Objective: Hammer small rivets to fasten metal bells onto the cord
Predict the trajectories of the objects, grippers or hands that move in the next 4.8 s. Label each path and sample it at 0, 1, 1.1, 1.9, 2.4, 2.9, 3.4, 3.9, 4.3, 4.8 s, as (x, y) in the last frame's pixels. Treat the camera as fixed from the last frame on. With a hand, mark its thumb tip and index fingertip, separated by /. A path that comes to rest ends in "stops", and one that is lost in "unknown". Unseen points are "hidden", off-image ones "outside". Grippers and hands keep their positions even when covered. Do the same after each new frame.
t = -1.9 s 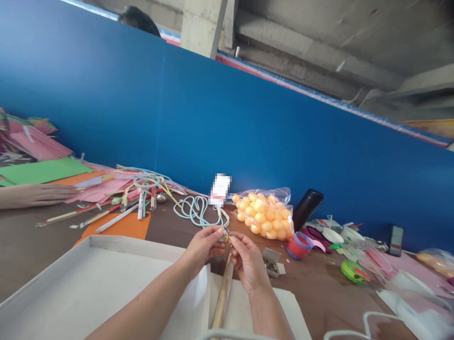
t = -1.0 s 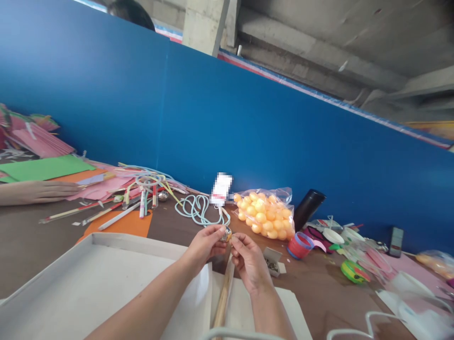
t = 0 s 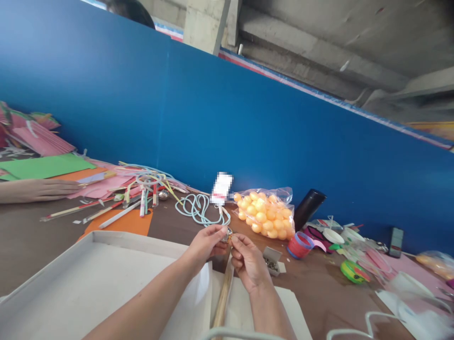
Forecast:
wooden-handled hammer: (227, 278) (227, 278) (227, 278) (230, 267) (239, 251) (228, 250) (228, 252) (233, 249) (235, 249) (228, 253)
small round silver and yellow bell: (228, 234) (228, 235) (228, 235) (219, 228) (217, 224) (209, 223) stops
left hand: (227, 228)/(229, 231) (227, 229)/(228, 232) (228, 230)/(228, 232) (221, 223)/(218, 221) (215, 222)/(214, 221) (208, 217)/(207, 219) stops
right hand: (235, 238)/(235, 238) (233, 237)/(235, 239) (233, 237)/(235, 239) (228, 264)/(234, 254) (237, 251)/(239, 233) (232, 263)/(232, 235) (233, 264)/(233, 236) (234, 263)/(237, 236) (235, 261)/(238, 235) (233, 264)/(233, 237)

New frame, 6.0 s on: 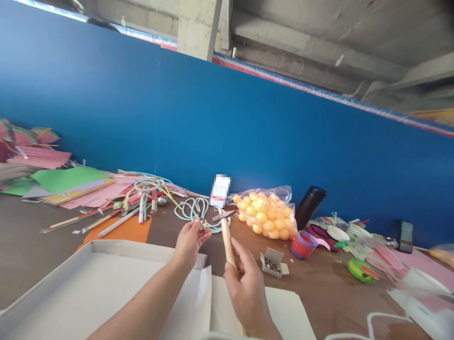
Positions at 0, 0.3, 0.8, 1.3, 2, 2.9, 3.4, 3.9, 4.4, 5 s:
wooden-handled hammer: (230, 253) (228, 254) (223, 257) (226, 255) (230, 261) (225, 274) stops
small round silver and yellow bell: (204, 225) (201, 225) (202, 225) (203, 225) (207, 227) (209, 227) (210, 227) stops
left hand: (202, 220)/(201, 223) (198, 220)/(199, 224) (199, 220)/(202, 224) (200, 219)/(201, 224) (204, 221)/(205, 225) (207, 221)/(208, 226) (208, 221)/(208, 226) (210, 221)/(210, 227) stops
right hand: (230, 267)/(231, 240) (229, 267)/(230, 241) (228, 269)/(226, 242) (228, 269)/(227, 241) (234, 267)/(232, 247) (231, 271)/(228, 256) (252, 259)/(247, 254) (270, 261)/(265, 263) (272, 260)/(267, 265) (273, 262)/(271, 268)

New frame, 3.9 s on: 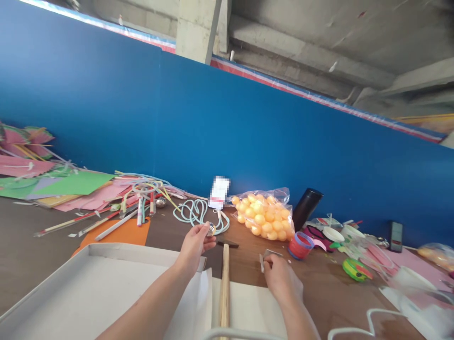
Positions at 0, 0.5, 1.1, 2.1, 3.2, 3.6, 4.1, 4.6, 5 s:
small round silver and yellow bell: (211, 230) (212, 230) (213, 231) (213, 231) (211, 228) (213, 229) (221, 233) (226, 237) (227, 238)
left hand: (210, 223)/(210, 228) (212, 223)/(211, 229) (212, 224)/(212, 230) (213, 224)/(212, 230) (210, 222)/(210, 227) (211, 224)/(211, 227) (217, 227)/(221, 232) (222, 232)/(225, 235) (225, 234)/(229, 231)
right hand: (269, 262)/(264, 264) (271, 261)/(267, 266) (272, 263)/(270, 269) (275, 261)/(273, 266) (233, 238)/(231, 241) (235, 240)/(231, 245) (234, 241)/(229, 246) (233, 241)/(230, 241) (237, 239)/(234, 238)

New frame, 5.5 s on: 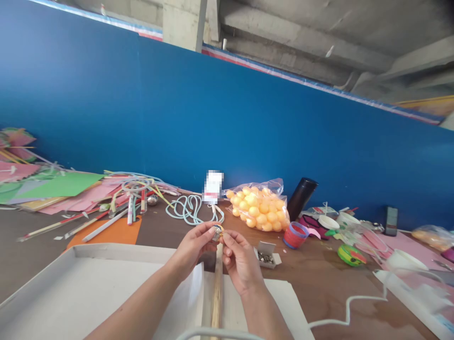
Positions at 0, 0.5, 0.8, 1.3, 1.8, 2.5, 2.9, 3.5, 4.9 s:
wooden-handled hammer: (219, 278) (219, 278) (219, 278) (219, 278) (219, 278) (222, 264) (234, 248) (223, 247) (217, 250)
small round silver and yellow bell: (218, 232) (218, 233) (218, 233) (218, 234) (218, 235) (206, 222) (201, 220) stops
left hand: (215, 230)/(221, 223) (215, 230)/(221, 226) (216, 230)/(221, 226) (216, 229)/(221, 224) (217, 231)/(222, 223) (203, 220)/(206, 217) (199, 218)/(200, 215) (201, 218)/(200, 215) (197, 217)/(201, 213)
right hand: (228, 234)/(225, 234) (227, 235)/(224, 235) (227, 235)/(224, 236) (226, 235)/(225, 239) (224, 235)/(226, 241) (220, 266)/(221, 257) (230, 240)/(234, 224) (227, 252)/(226, 225) (222, 253)/(222, 230)

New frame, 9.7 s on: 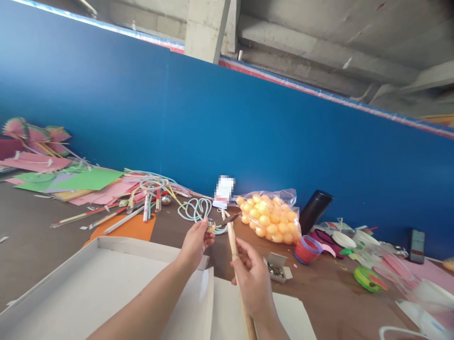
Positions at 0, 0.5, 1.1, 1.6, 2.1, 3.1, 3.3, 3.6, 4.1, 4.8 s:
wooden-handled hammer: (235, 256) (234, 266) (233, 267) (232, 277) stops
small round silver and yellow bell: (211, 227) (213, 227) (214, 228) (217, 228) (223, 230) (224, 235) stops
small metal rivet: hidden hidden hidden hidden hidden hidden hidden (272, 254) (258, 254) (252, 254)
left hand: (210, 219)/(210, 224) (211, 220)/(213, 225) (212, 221)/(214, 225) (213, 223)/(219, 221) (219, 227)/(225, 221) (221, 229)/(226, 227) stops
right hand: (235, 256)/(236, 240) (235, 265)/(232, 247) (234, 268)/(231, 249) (234, 266)/(232, 260) (260, 257)/(256, 255) (279, 266)/(273, 271) (280, 265)/(275, 269) (276, 255)/(272, 258) (258, 254)/(259, 253) (255, 255)/(254, 253)

